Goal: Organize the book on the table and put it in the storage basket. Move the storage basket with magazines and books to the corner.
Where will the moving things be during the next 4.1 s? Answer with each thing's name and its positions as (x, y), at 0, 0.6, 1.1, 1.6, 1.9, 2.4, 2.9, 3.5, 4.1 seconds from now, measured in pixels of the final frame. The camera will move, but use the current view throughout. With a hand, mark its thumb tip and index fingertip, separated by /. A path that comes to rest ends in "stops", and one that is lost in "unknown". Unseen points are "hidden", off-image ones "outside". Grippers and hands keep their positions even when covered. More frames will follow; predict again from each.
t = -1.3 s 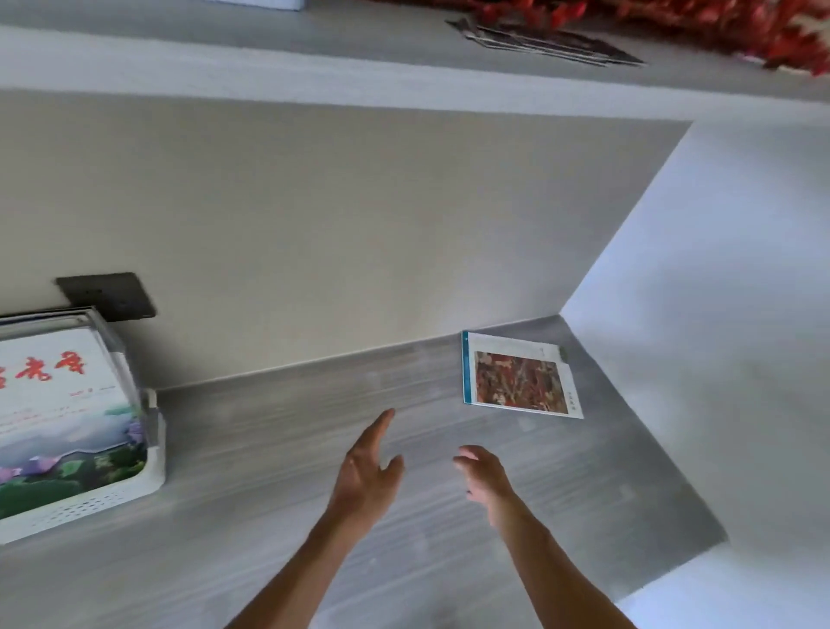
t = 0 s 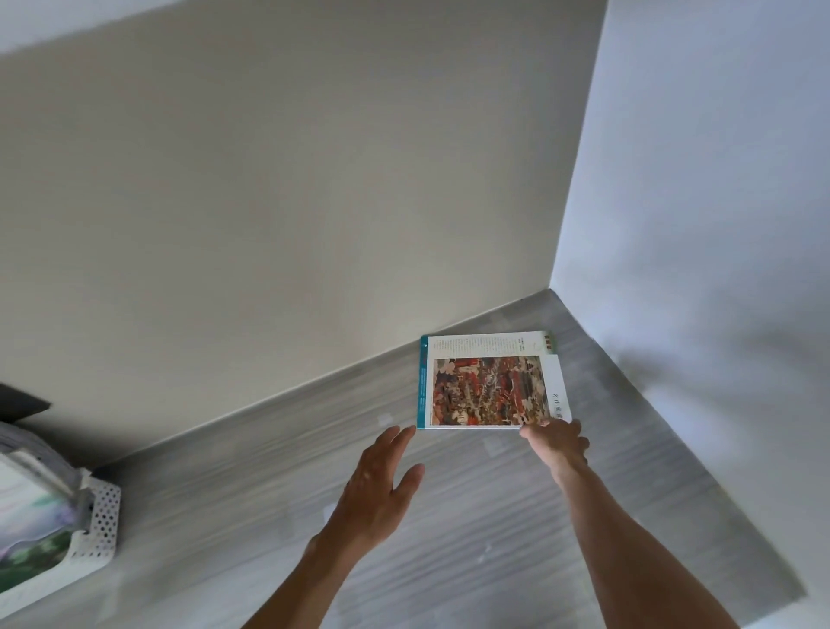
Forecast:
pink and white magazine: (490, 381) (479, 387) (239, 445) outside outside outside outside outside outside
white perforated storage basket: (65, 545) (65, 545) (65, 545) (65, 545) (65, 545) (65, 545) (68, 562) outside outside
stack of magazines with lotus cover: (32, 506) (32, 506) (32, 506) (32, 506) (32, 506) (32, 506) (32, 506) (45, 512) (50, 551)
left hand: (418, 463)/(411, 422) (401, 490)/(394, 444) (267, 466)/(272, 430) outside outside outside outside outside outside
right hand: (528, 428)/(550, 429) (518, 396)/(528, 388) (281, 450)/(279, 408) (58, 560)/(121, 494) outside outside (8, 627)/(11, 585) outside outside/(39, 617)

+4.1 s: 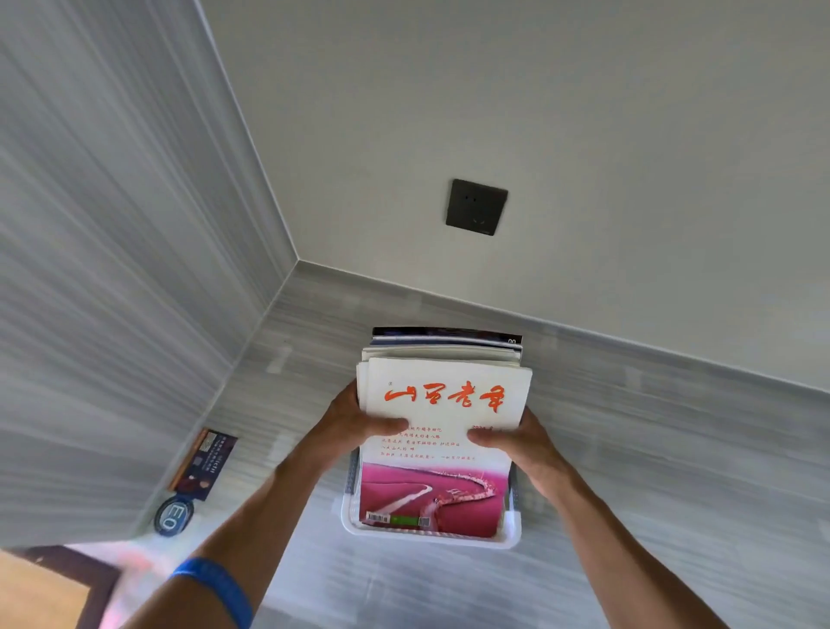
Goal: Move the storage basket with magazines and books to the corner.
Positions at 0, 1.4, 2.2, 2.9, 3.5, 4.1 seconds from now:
pink and white magazine: (438, 446) (451, 455) (243, 449) (180, 431) (170, 433) (125, 445)
white perforated storage basket: (432, 499) (437, 488) (291, 482) (252, 455) (245, 453) (237, 467)
stack of magazines with lotus cover: (444, 349) (457, 406) (234, 377) (160, 394) (146, 393) (119, 394)
left hand: (410, 436)/(401, 391) (397, 465)/(382, 415) (202, 516)/(154, 475) (161, 495)/(94, 497) (144, 491)/(78, 508) (122, 495)/(79, 511)
right hand: (465, 447)/(472, 405) (474, 470)/(478, 442) (287, 440)/(275, 405) (215, 398)/(186, 386) (192, 394)/(180, 371) (126, 437)/(14, 407)

